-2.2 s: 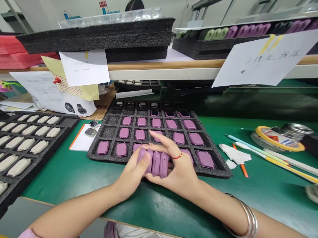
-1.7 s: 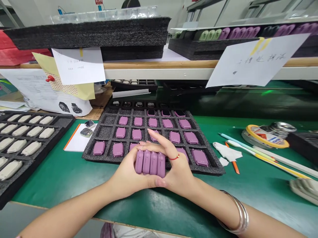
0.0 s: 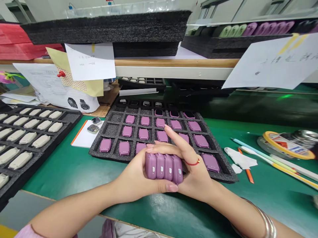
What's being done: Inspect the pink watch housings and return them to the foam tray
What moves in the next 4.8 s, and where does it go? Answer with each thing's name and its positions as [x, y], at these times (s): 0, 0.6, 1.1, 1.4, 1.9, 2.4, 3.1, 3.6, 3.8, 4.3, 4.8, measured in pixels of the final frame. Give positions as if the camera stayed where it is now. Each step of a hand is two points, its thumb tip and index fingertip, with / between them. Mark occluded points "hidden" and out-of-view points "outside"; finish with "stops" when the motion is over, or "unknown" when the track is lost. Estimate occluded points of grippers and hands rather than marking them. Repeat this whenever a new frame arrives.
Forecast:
stack of pink watch housings: [163, 167] [163, 170] [157, 168] [157, 169] [156, 168] [154, 166] [155, 167] [153, 168] [156, 172] [158, 176] [158, 172]
left hand: [182, 189]/[171, 156] [168, 169]/[165, 149] [178, 182]/[164, 152] [176, 185]/[163, 150] [176, 184]/[166, 154] [176, 182]/[165, 154] [178, 184]/[168, 155] [174, 182]/[164, 155] [173, 183]/[166, 157] [173, 188]/[171, 160] [172, 184]/[166, 155]
right hand: [151, 179]/[166, 128] [152, 175]/[168, 128] [149, 174]/[160, 136] [158, 202]/[168, 133] [169, 159]/[151, 140] [169, 158]/[150, 139] [182, 148]/[152, 141] [163, 170]/[146, 142] [163, 159]/[148, 146] [190, 129]/[161, 128] [162, 155]/[146, 138]

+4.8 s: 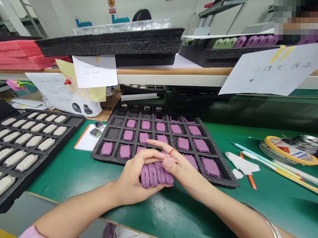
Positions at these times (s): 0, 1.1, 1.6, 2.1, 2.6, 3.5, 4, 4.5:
stack of pink watch housings: [157, 175] [153, 158] [146, 166] [151, 164] [154, 172] [149, 168] stops
small white wipe: [238, 174] [238, 174] [238, 174] [238, 174] [216, 172] [163, 166] [163, 171] [164, 166]
left hand: [171, 186]/[164, 158] [165, 172]/[161, 145] [169, 187]/[157, 152] [164, 166]/[159, 155] [170, 184]/[168, 165] [167, 179]/[161, 159] [164, 175]/[160, 157] [166, 175]/[160, 158]
right hand: [159, 158]/[146, 142] [168, 160]/[170, 143] [160, 180]/[156, 163] [166, 170]/[164, 170] unknown

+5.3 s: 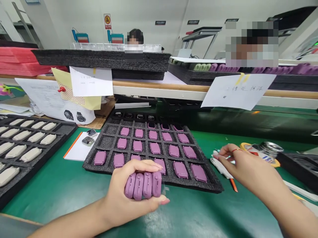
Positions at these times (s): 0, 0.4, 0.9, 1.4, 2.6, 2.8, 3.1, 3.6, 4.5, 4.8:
stack of pink watch housings: [143, 185] [143, 183] [142, 177] [151, 175] [143, 176] [144, 177] [141, 176] [137, 176] [148, 191] [135, 170]
pink watch housing: hidden hidden hidden hidden [150, 176] [151, 178] [151, 177] [151, 177] [105, 142] [105, 142]
small white wipe: [216, 154] [225, 177] stops
left hand: [166, 202]/[158, 173] [161, 194]/[155, 170] [165, 191]/[154, 165] [160, 186]/[158, 160] [140, 162]/[157, 164] [142, 162]/[157, 165] [144, 163]/[154, 165] [142, 158]/[158, 169] [150, 176]/[166, 186] [136, 150]/[146, 166]
right hand: [212, 149]/[220, 158] [155, 186]/[143, 153] [165, 143]/[139, 146] [138, 193]/[140, 141] [182, 160]/[181, 160] [178, 182]/[168, 179] [163, 195]/[151, 189] [150, 186]/[150, 162] [109, 136]/[108, 131] [137, 182]/[142, 172]

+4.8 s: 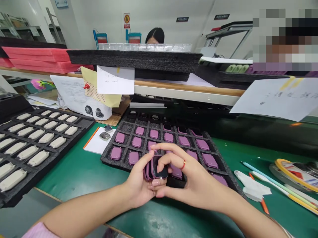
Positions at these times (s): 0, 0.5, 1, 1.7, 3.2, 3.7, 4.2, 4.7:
stack of pink watch housings: [155, 169] [158, 172] [160, 175] [153, 174] [149, 173] [151, 174] stops
pink watch housing: hidden [163, 173] [167, 175] [166, 177] [145, 134] [137, 132] [136, 134] [135, 135]
left hand: [155, 149]/[165, 166] [162, 152]/[174, 167] [163, 154]/[174, 170] [162, 153]/[166, 167] [157, 162]/[154, 164] [159, 165]/[156, 166] stops
right hand: [157, 181]/[163, 171] [189, 154]/[191, 163] [193, 183]/[181, 176] [164, 189]/[167, 162] [140, 123]/[138, 129] [135, 128]/[134, 125] [134, 132]/[132, 127] [131, 136]/[132, 128]

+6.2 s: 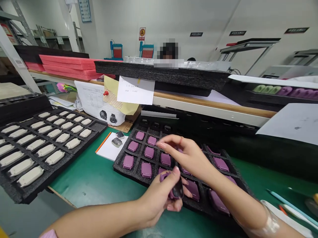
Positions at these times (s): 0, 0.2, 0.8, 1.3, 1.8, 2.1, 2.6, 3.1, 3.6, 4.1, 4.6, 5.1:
stack of pink watch housings: [174, 186] [172, 180] [174, 182] [178, 187] [181, 188] [183, 190] [181, 187] [174, 187] [173, 183] [176, 182] [184, 184] [186, 185]
pink watch housing: hidden hidden hidden [182, 188] [186, 188] [188, 190] [188, 187] [189, 192] [191, 181] [188, 170] stops
left hand: [182, 165]/[183, 182] [173, 155]/[180, 179] [176, 160]/[177, 181] [179, 160]/[189, 181] [183, 163]/[190, 183] [185, 166]/[199, 184] [182, 163]/[195, 180] [191, 170]/[193, 187] [186, 166]/[182, 177] [184, 160]/[187, 183] [188, 161]/[194, 189] [186, 160]/[196, 187]
right hand: [157, 145]/[157, 147] [170, 193]/[179, 178] [179, 193]/[179, 181] [203, 180]/[205, 186] [186, 195]/[192, 198] [214, 179]/[224, 187] [222, 202]/[203, 192] [182, 202]/[186, 174] [191, 186]/[192, 167] [190, 176]/[195, 167] [190, 191]/[195, 193] [186, 203]/[195, 192]

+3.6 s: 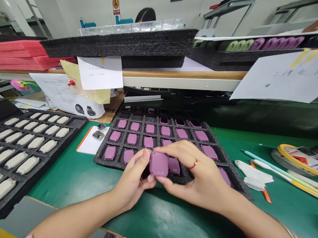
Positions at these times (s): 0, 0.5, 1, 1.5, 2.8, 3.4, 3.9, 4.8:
stack of pink watch housings: [145, 168] [150, 167] [154, 167] [156, 168] [156, 178] [167, 142] [154, 126] [141, 120]
pink watch housing: [159, 164] [160, 152] stops
left hand: [153, 149]/[155, 160] [152, 144]/[160, 165] [154, 144]/[164, 170] [152, 144]/[166, 167] [156, 154]/[163, 171] [172, 167]/[165, 177] [182, 202]/[178, 205] [176, 203]/[178, 206]
right hand: [162, 168]/[158, 150] [162, 158]/[166, 148] [158, 174]/[162, 175] [153, 187]/[161, 174] [152, 189]/[153, 160] [166, 148]/[165, 135] [152, 133]/[151, 126] [119, 123]/[120, 118]

